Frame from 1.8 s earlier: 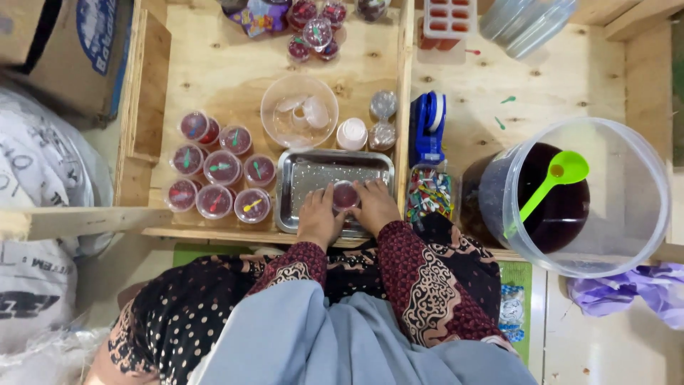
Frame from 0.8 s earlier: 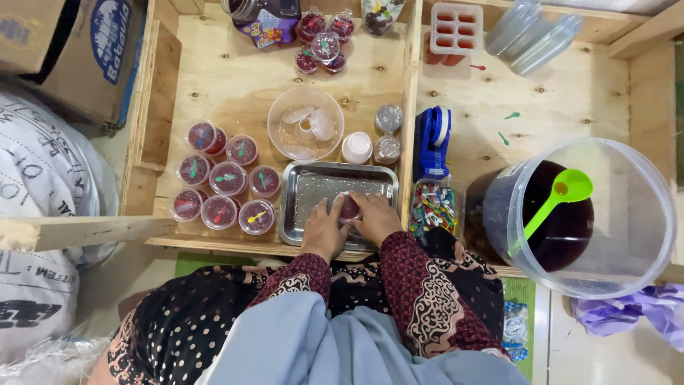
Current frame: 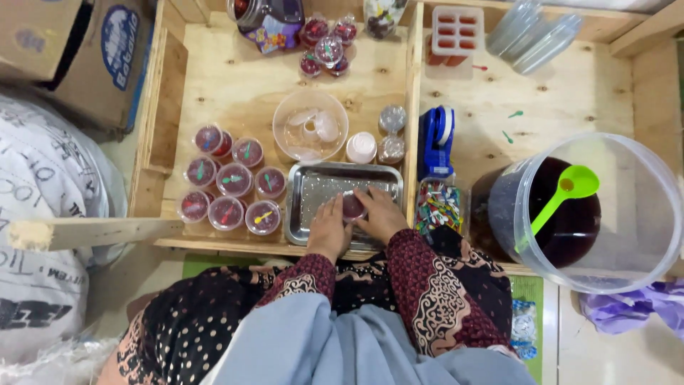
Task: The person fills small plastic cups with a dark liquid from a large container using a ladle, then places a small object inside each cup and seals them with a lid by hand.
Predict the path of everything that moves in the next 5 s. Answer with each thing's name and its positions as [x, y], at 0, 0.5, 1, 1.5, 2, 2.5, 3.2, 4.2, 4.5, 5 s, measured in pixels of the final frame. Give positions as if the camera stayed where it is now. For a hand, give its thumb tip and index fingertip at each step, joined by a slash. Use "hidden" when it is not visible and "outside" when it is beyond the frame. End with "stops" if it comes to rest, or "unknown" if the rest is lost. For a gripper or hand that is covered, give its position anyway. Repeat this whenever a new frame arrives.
tiny green plastic spoon: hidden hidden hidden hidden hidden hidden hidden hidden [452, 206] [394, 235]
left hand: [352, 224]/[339, 196] [352, 225]/[338, 197] [352, 222]/[338, 195] [351, 221]/[335, 197] [350, 226]/[345, 199] [411, 261]/[414, 237] [412, 258]/[418, 241] [411, 262]/[417, 246] [402, 268]/[409, 249] [396, 251]/[386, 225]
right hand: [355, 220]/[355, 189] [355, 221]/[356, 191] [354, 222]/[358, 190] [355, 217]/[360, 191] [362, 228]/[367, 202] [443, 216]/[442, 204] [430, 211]/[433, 207] [443, 209]/[447, 202] [455, 210]/[456, 206] [406, 239]/[398, 229]

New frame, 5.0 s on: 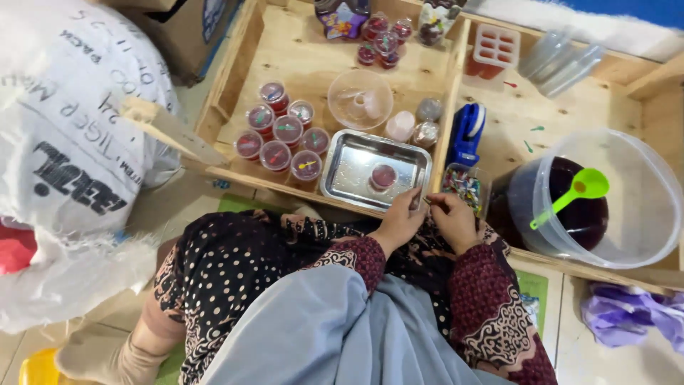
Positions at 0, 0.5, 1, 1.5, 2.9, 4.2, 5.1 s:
tiny green plastic spoon: [425, 200] [406, 197] [403, 196] [402, 176] [388, 173] stops
left hand: [428, 208]/[420, 189] [405, 201]/[407, 199] [399, 196]/[403, 197] [380, 187]/[379, 176] [390, 194]/[382, 175] [442, 226]/[443, 202] [446, 223]/[447, 199]
right hand: [435, 206]/[428, 197] [409, 207]/[409, 197] [406, 205]/[406, 197] [404, 181]/[401, 176] [461, 172]/[462, 168] [476, 157]/[477, 159] [473, 175]/[473, 179]

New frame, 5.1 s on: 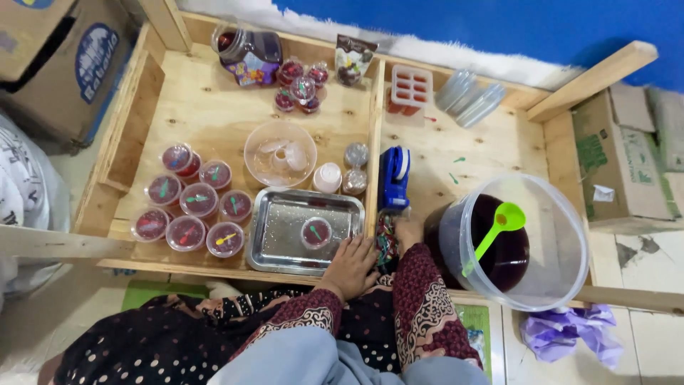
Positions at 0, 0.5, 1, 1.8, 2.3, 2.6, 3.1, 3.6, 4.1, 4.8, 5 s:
left hand: [379, 275]/[377, 250] [355, 276]/[357, 260] [307, 250]/[305, 233] [302, 252]/[311, 233] [303, 257]/[313, 237] [300, 256]/[313, 236] [296, 257]/[313, 234] [301, 258]/[314, 232] [302, 260]/[312, 236] [299, 253]/[308, 228] [300, 255]/[302, 228]
right hand: [400, 217]/[401, 219] [386, 220]/[386, 220] [333, 232]/[332, 228] [326, 231]/[328, 230] [321, 231]/[325, 232] [323, 232]/[327, 231] [328, 228]/[338, 222] [324, 230]/[333, 229] [325, 231]/[337, 230] [327, 221]/[334, 221] [322, 224]/[329, 224]

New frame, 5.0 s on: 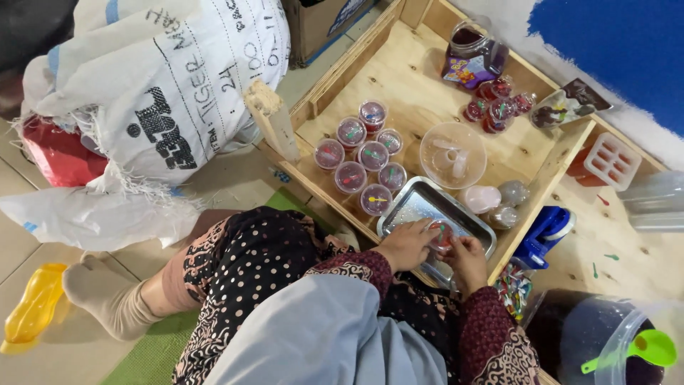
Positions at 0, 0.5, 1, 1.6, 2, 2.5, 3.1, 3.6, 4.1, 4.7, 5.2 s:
lidded plastic cup of red liquid: [439, 236] [417, 188] [409, 168] [403, 133] [392, 138] stops
tiny green plastic spoon: [439, 229] [417, 185] [409, 166] [403, 129] [393, 135] stops
small clear plastic cup: [482, 198] [482, 198] [482, 198] [482, 198] [482, 198] [482, 198] [482, 198] [482, 198] [482, 198] [493, 197] [490, 234]
left hand: [426, 250]/[440, 228] [399, 200]/[409, 181] [381, 179]/[383, 158] [398, 158]/[397, 137] [400, 166]/[397, 144] [422, 246]/[427, 219] [428, 312]/[436, 284] [444, 264]/[444, 242] [468, 228]/[473, 206] [470, 230]/[476, 209] [467, 262]/[463, 217]
right hand: [454, 236]/[458, 239] [432, 189]/[435, 192] [423, 169]/[424, 172] [414, 135]/[416, 138] [416, 141]/[417, 142] [433, 215]/[427, 212] [441, 278]/[436, 273] [455, 256]/[458, 252] [482, 212]/[497, 203] [488, 199]/[506, 198] [515, 240]/[504, 238]

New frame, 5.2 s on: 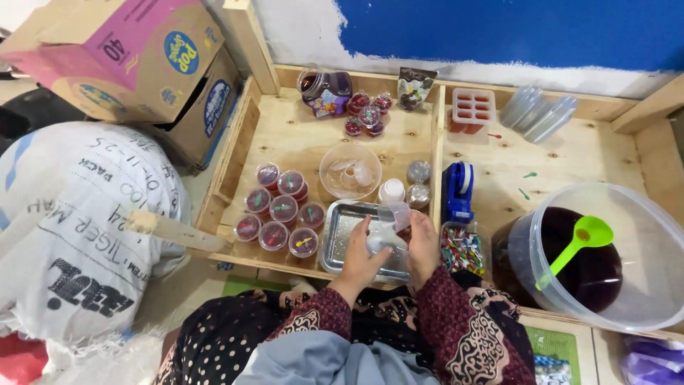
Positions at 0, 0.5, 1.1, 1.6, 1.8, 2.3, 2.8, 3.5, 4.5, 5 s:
small clear plastic cup: [397, 216] [407, 255] [480, 283] [491, 286] [514, 272] [596, 248] [588, 251] stops
green plastic ladle: [573, 247] [573, 247] [573, 247] [572, 242] [570, 237] [612, 246] [627, 252] outside outside [673, 299]
left hand: [390, 250]/[368, 215] [422, 275]/[393, 234] [497, 315]/[471, 255] [495, 313]/[484, 256] [526, 300]/[507, 239] [593, 266]/[600, 222] [588, 267]/[590, 224] [598, 267]/[586, 225] [592, 269]/[582, 224] [596, 267]/[579, 224]
right hand: [416, 209]/[408, 213] [432, 261]/[423, 264] [579, 288]/[582, 281] [560, 277]/[542, 265] [554, 274]/[543, 263] [652, 248]/[659, 240] outside outside outside outside

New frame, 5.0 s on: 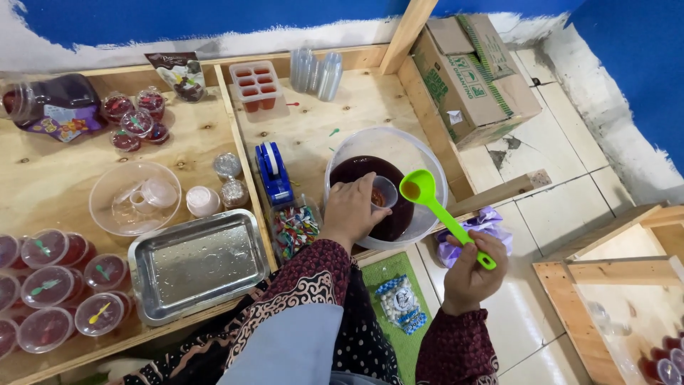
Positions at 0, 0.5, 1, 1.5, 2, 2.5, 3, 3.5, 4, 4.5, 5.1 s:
green plastic ladle: [440, 212] [398, 224] [425, 220] [451, 209] [435, 207] [433, 205] [441, 205] [402, 217] [423, 218] [445, 211] [441, 209]
right hand: [475, 242]/[479, 243] [403, 227]/[408, 224] [462, 234]/[464, 238] [488, 257]/[494, 262] [460, 262]/[474, 265] [447, 265]/[463, 272] [472, 249]/[481, 250] [410, 224]/[413, 225] [450, 231]/[453, 232] [485, 253]/[492, 258] [462, 265]/[476, 268]

